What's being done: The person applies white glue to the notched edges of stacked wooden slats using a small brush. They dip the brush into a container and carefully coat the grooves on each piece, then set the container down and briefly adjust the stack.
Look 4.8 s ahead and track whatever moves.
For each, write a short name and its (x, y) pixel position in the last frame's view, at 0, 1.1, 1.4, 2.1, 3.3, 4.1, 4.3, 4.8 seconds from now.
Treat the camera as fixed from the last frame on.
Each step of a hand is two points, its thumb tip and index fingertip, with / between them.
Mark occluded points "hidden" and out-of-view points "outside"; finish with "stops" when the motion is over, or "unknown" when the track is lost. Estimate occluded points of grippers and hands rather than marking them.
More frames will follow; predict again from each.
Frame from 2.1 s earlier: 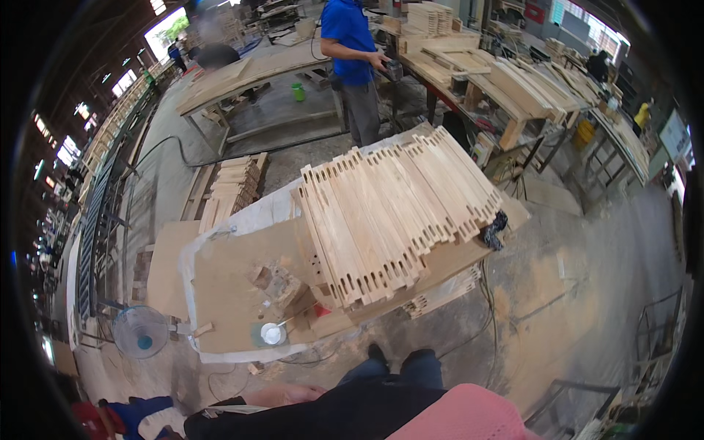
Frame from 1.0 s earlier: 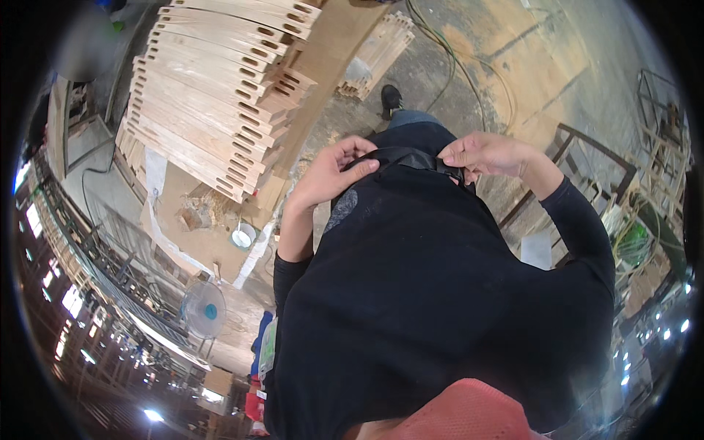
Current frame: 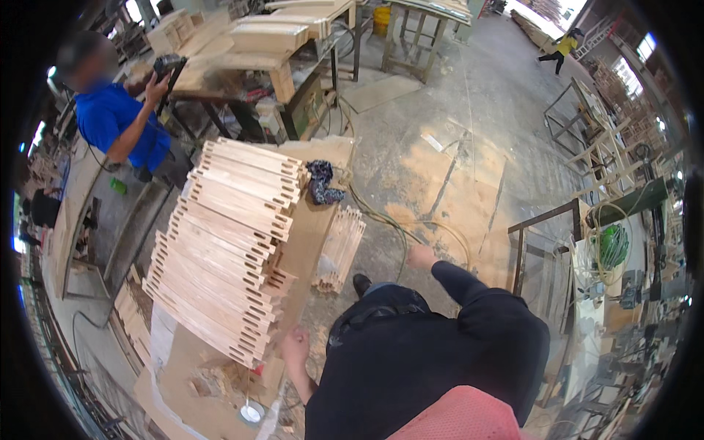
left hand: (305, 332)/(295, 326) (320, 362)/(321, 364) (322, 366)/(324, 367) (314, 358)/(319, 360) (326, 366)/(326, 366) (327, 365)/(329, 363) (329, 366)/(329, 366) (335, 373)/(338, 372)
right hand: (402, 262)/(408, 260) (380, 275)/(385, 278) (367, 271)/(371, 271) (301, 196)/(307, 182) (290, 192)/(300, 186) (242, 246)/(239, 213) (222, 273)/(209, 247) (230, 284)/(213, 270)

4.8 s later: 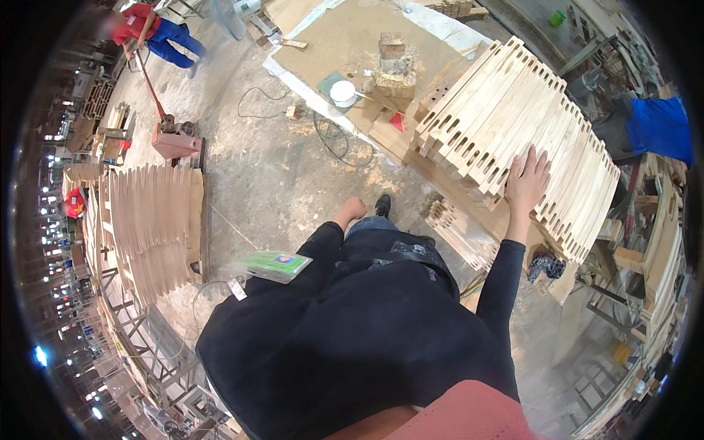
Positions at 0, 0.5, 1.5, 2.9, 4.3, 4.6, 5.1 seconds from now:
left hand: (367, 206)/(364, 208) (380, 194)/(377, 195) (376, 207)/(372, 206) (374, 203)/(372, 203) (367, 191)/(370, 186) stops

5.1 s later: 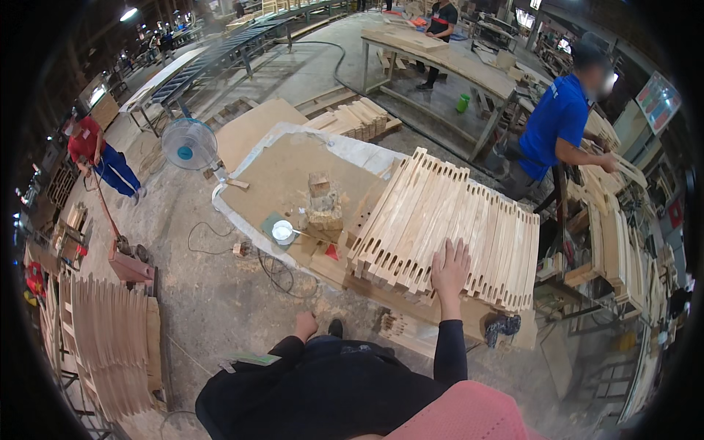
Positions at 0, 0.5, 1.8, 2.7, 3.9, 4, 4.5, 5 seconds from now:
right hand: (438, 254)/(451, 238) (439, 253)/(451, 238) (438, 254)/(451, 238) (439, 254)/(454, 238) (445, 257)/(449, 255) stops

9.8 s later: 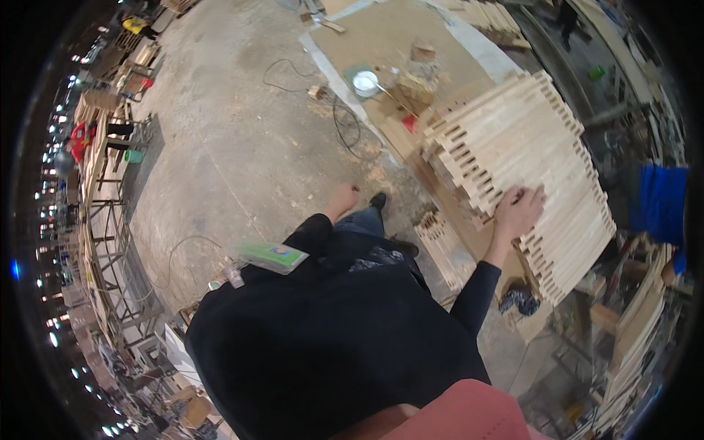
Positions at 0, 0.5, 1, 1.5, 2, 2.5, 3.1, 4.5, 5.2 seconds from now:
white glue cup on green base plate: (365, 82) (365, 82) (365, 82) (365, 92) (367, 94) (372, 97) (421, 77) (502, 156) (495, 162)
thin wooden glue brush: (394, 99) (394, 99) (394, 99) (394, 99) (401, 115) (411, 86) (482, 87) (555, 164) (545, 181)
left hand: (356, 190)/(358, 187) (341, 101)/(343, 98) (356, 64)/(356, 61) (351, 75)/(351, 73) (353, 73)/(355, 75) (362, 86)/(363, 90) (410, 60)/(415, 63) (495, 124)/(494, 127) (484, 129)/(482, 128)
right hand: (517, 186)/(523, 190) (516, 188)/(518, 195) (508, 138)/(509, 144) (398, 108)/(392, 111) (414, 119)/(405, 120) (420, 85)/(413, 89) (483, 83)/(476, 88) (550, 157)/(544, 162) (537, 175)/(534, 181)

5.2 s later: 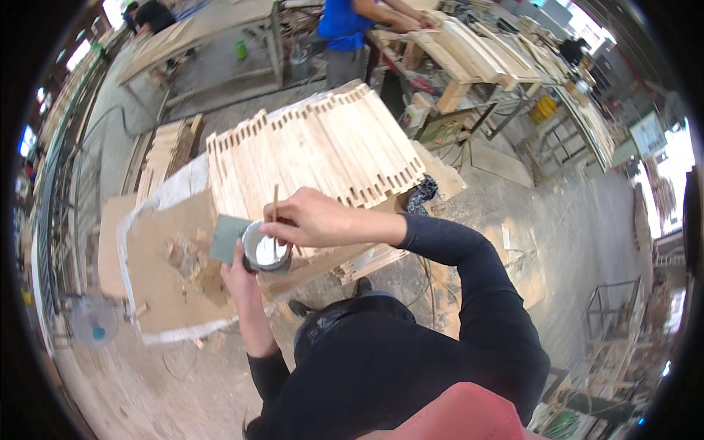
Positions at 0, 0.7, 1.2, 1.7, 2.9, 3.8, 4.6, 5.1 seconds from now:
white glue cup on green base plate: (264, 246) (268, 235) (276, 235) (297, 238) (254, 274) (238, 275) (305, 240) (279, 274)
thin wooden glue brush: (275, 218) (289, 204) (302, 196) (334, 200) (269, 229) (247, 236) (329, 190) (285, 221)
left hand: (237, 243)/(238, 240) (241, 229)/(238, 225) (249, 230)/(246, 225) (269, 237)/(265, 233) (229, 281)/(229, 278) (216, 283)/(218, 280) (279, 255)/(281, 253) (256, 291)/(260, 288)
right hand: (267, 229)/(275, 227) (281, 210)/(291, 209) (293, 206)/(302, 208) (330, 204)/(333, 206) (261, 245)/(267, 239) (248, 254)/(256, 243) (324, 208)/(326, 206) (281, 228)/(282, 229)

